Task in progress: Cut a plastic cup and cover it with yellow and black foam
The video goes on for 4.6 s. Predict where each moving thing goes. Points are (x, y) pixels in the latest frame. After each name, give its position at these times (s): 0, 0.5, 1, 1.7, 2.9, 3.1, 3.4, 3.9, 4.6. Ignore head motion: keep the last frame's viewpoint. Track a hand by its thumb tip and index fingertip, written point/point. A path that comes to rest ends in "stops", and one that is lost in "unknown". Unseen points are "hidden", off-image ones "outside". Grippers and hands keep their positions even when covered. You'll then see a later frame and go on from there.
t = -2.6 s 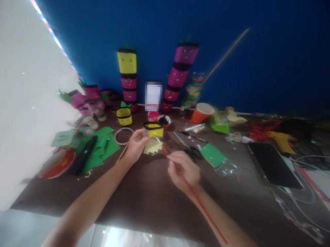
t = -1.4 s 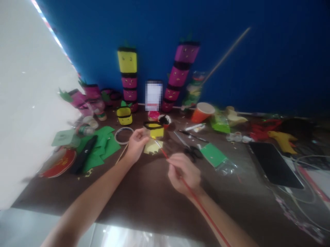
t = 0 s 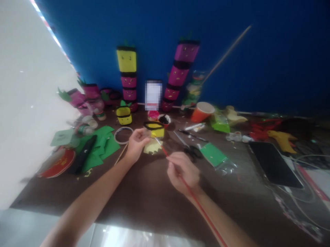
yellow plastic cup with black rim: (154, 130) (153, 130) (153, 129) (152, 128) (149, 132) (150, 134) (162, 148) (159, 144) (137, 124)
long red paintbrush: (190, 192) (191, 192) (194, 193) (196, 193) (197, 177) (192, 168) (194, 170) (189, 167) (200, 147)
left hand: (151, 139)/(145, 132) (150, 138)/(145, 132) (149, 137)/(145, 131) (149, 136)/(145, 131) (135, 127)/(148, 129) (137, 129)/(151, 133) (147, 137)/(164, 142) (143, 142)/(160, 142) (128, 127)/(140, 125)
right hand: (172, 164)/(168, 161) (173, 165)/(169, 162) (175, 164)/(171, 161) (177, 163)/(173, 161) (186, 151)/(178, 150) (171, 152)/(177, 146) (170, 162)/(175, 146) (171, 164)/(178, 145) (173, 134)/(171, 133)

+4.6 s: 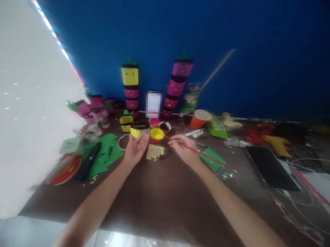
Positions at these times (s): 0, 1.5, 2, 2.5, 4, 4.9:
yellow plastic cup with black rim: (140, 131) (143, 133) (143, 133) (146, 133) stops
long red paintbrush: (199, 152) (191, 152) (194, 142) (199, 184) (196, 184) (200, 189)
left hand: (131, 134)/(142, 132) (133, 135)/(142, 133) (134, 135)/(143, 133) (139, 136)/(143, 133) stops
right hand: (173, 140)/(172, 140) (171, 141)/(168, 140) (171, 137)/(169, 138) (175, 159)/(172, 156) (173, 160)/(169, 158) (176, 161)/(172, 159)

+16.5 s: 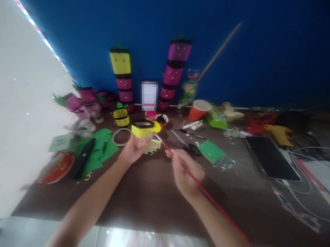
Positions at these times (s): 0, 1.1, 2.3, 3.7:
long red paintbrush: (200, 186) (199, 186) (200, 154) (198, 174)
right hand: (175, 156)/(170, 153) (172, 156)/(166, 155) (173, 137)/(170, 137) (174, 148)/(170, 144)

